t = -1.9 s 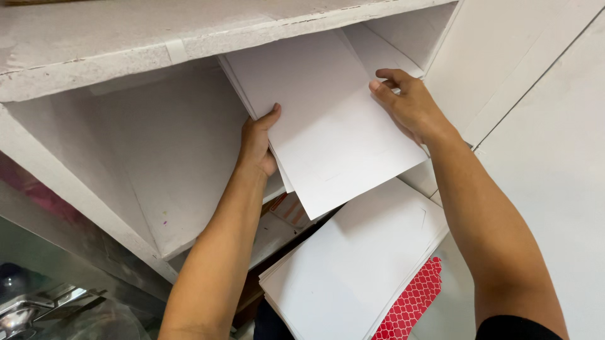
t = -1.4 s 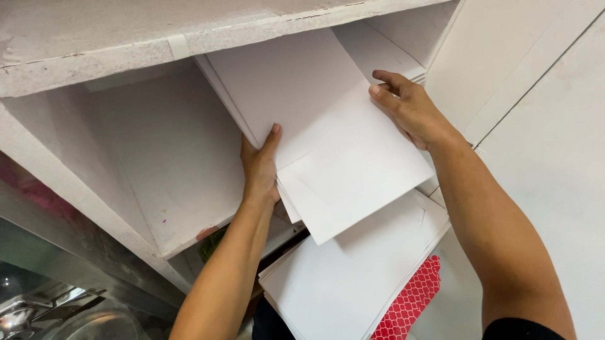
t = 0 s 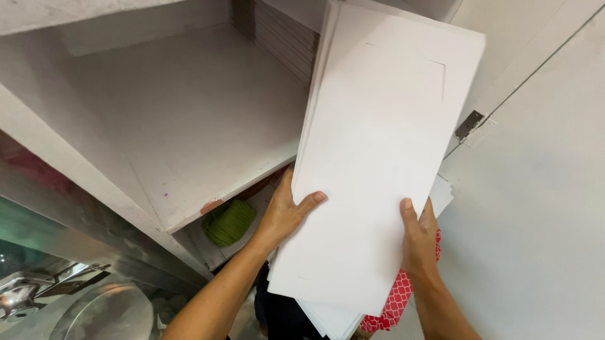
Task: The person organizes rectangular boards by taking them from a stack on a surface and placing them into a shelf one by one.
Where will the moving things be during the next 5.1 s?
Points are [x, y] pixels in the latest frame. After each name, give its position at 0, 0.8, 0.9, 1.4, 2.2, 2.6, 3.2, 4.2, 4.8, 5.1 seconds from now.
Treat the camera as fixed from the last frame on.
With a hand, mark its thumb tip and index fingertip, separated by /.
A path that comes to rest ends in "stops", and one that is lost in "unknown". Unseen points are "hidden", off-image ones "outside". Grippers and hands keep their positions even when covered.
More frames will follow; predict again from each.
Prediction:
bundle of white boards: [376, 156] [381, 219] [378, 231] [369, 231] [349, 248] [349, 248] [349, 248] hidden hidden hidden
white rectangular board: [302, 9] [302, 9] [302, 9] [302, 9] [347, 21] [338, 51] [309, 88] [347, 242] [360, 243] [364, 246]
left hand: [328, 190]/[309, 178] [355, 202]/[337, 185] [355, 205]/[338, 191] [345, 197]/[331, 192] [354, 150]/[354, 134] [284, 70]/[283, 73] [271, 123]/[256, 95] [300, 219]/[301, 208] [318, 220]/[310, 208] [340, 205]/[326, 191]
right hand: [407, 189]/[403, 186] [408, 254]/[412, 242] [405, 258]/[409, 248] [405, 243]/[395, 268] [415, 87]/[412, 73] [362, 142]/[354, 126] [474, 87]/[470, 70] [409, 215]/[419, 206] [434, 208]/[447, 209] [423, 228]/[435, 214]

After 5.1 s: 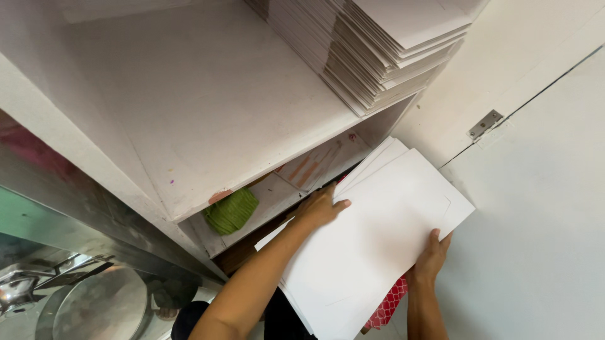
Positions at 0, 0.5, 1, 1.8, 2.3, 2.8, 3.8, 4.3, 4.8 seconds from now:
bundle of white boards: [408, 16] [408, 16] [408, 16] [408, 16] outside outside [388, 102] [428, 155] [414, 220]
left hand: [349, 200]/[333, 184] [353, 203]/[345, 177] [357, 208]/[349, 179] [347, 88]/[346, 74] [338, 64]/[344, 53] [315, 22]/[329, 34] [322, 107]/[305, 78] [343, 154]/[344, 120] [359, 188]/[372, 164]
right hand: [434, 229]/[446, 215] [429, 230]/[421, 226] [436, 227]/[467, 230] [384, 47]/[393, 28] [401, 16]/[405, 19] [397, 42]/[400, 42] [459, 93]/[468, 78] [468, 165]/[455, 152] [447, 243]/[441, 234]

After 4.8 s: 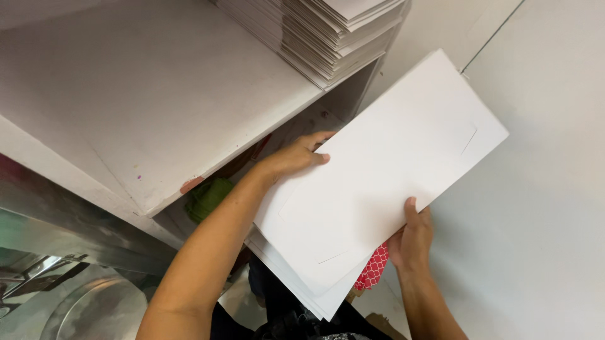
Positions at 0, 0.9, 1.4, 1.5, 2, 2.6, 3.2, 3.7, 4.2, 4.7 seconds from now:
bundle of white boards: [378, 175] [354, 204] [347, 205] [352, 212] stops
bundle of white boards: [354, 6] [354, 6] [354, 6] [354, 6] [354, 6] [354, 6] outside outside [321, 12] [315, 56]
left hand: [328, 156]/[338, 132] [317, 187]/[320, 170] [321, 186]/[318, 163] [326, 183]/[321, 158] [315, 98]/[319, 78] [283, 43]/[286, 31] [280, 17]/[289, 16] outside [254, 10]/[238, 14] [247, 58]/[237, 48]
right hand: [414, 194]/[410, 187] [399, 210]/[394, 227] [406, 159]/[416, 169] [393, 130]/[406, 129] [322, 21]/outside [329, 12]/outside outside [348, 38]/[332, 44] [311, 158]/[313, 104] [396, 19]/[396, 10]

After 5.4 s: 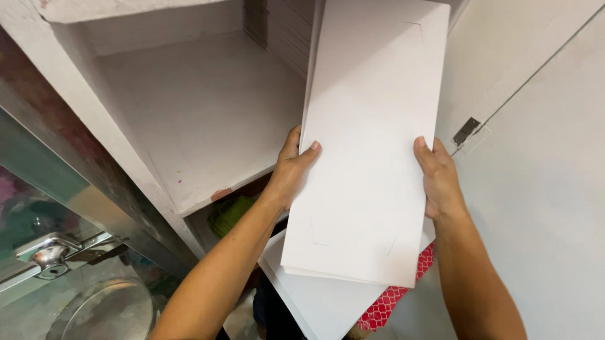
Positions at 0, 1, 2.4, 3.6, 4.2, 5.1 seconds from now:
bundle of white boards: [369, 142] [387, 212] [369, 233] [353, 222] stops
bundle of white boards: [408, 31] [408, 31] [408, 31] [408, 31] [408, 31] [349, 15]
left hand: [321, 139]/[315, 120] [354, 192]/[348, 174] [350, 203]/[339, 198] [340, 121]/[348, 119] [324, 84]/[334, 86] [314, 78]/[326, 82]
right hand: [420, 133]/[410, 135] [413, 243]/[411, 241] [416, 252]/[413, 282] [348, 75]/[370, 56] [354, 64]/[372, 59] [363, 49]/[367, 51]

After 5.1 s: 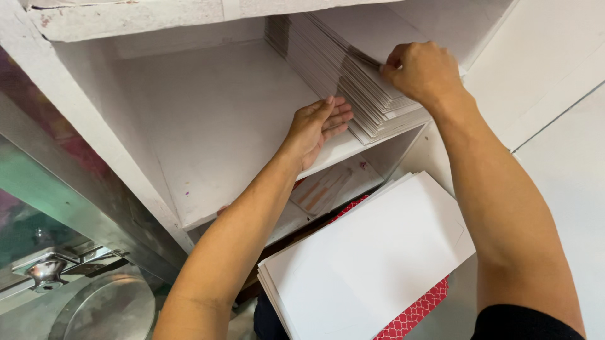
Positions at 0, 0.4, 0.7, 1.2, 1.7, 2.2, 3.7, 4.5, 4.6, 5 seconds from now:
bundle of white boards: [373, 36] [372, 27] [356, 59] [347, 98] [351, 132] [372, 169] [388, 259] [380, 262] [381, 263] [376, 277]
left hand: [332, 97]/[344, 101] [329, 89]/[344, 94] [288, 57]/[299, 73] [308, 84]/[299, 73] [309, 112]/[299, 98] [337, 152]/[332, 126] [363, 222]/[358, 195] [367, 221]/[361, 203] stops
right hand: [386, 68]/[390, 69] [403, 48]/[399, 59] [362, 109]/[360, 110] [323, 215]/[332, 164] [421, 105]/[427, 94] [444, 147]/[432, 138] [434, 272]/[428, 291] [432, 275]/[426, 297] [432, 274]/[426, 300] [449, 259]/[454, 295]

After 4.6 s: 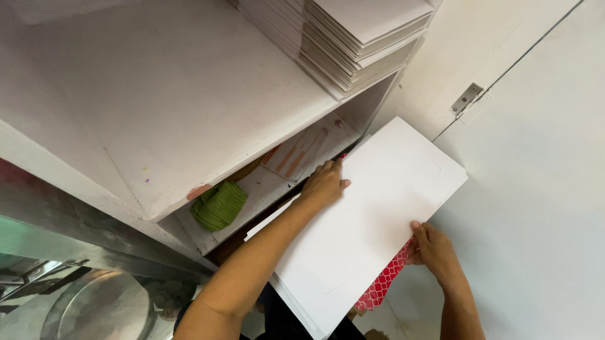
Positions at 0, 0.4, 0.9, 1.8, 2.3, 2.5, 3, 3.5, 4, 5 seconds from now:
bundle of white boards: [367, 222] [363, 238] [363, 238] [363, 238] [363, 238] [363, 238] [363, 238] [363, 238] [363, 238] hidden
bundle of white boards: [371, 14] [371, 14] [371, 14] outside outside outside [317, 50] [342, 78] [368, 115] [382, 199]
left hand: [348, 181]/[339, 160] [349, 182]/[340, 160] [344, 132]/[351, 121] [304, 42]/[310, 39] [278, 21]/[291, 29] [254, 4]/[264, 22] [269, 34]/[252, 28] [277, 59]/[265, 38] [314, 92]/[307, 65] [354, 170]/[363, 145]
right hand: [413, 221]/[410, 245] [429, 205]/[435, 237] [369, 58]/[384, 47] [341, 15]/[357, 18] [348, 23]/[348, 28] [333, 69]/[331, 76] [315, 162]/[308, 110] [385, 33]/[405, 11] [418, 80]/[410, 70] [414, 217]/[409, 205]

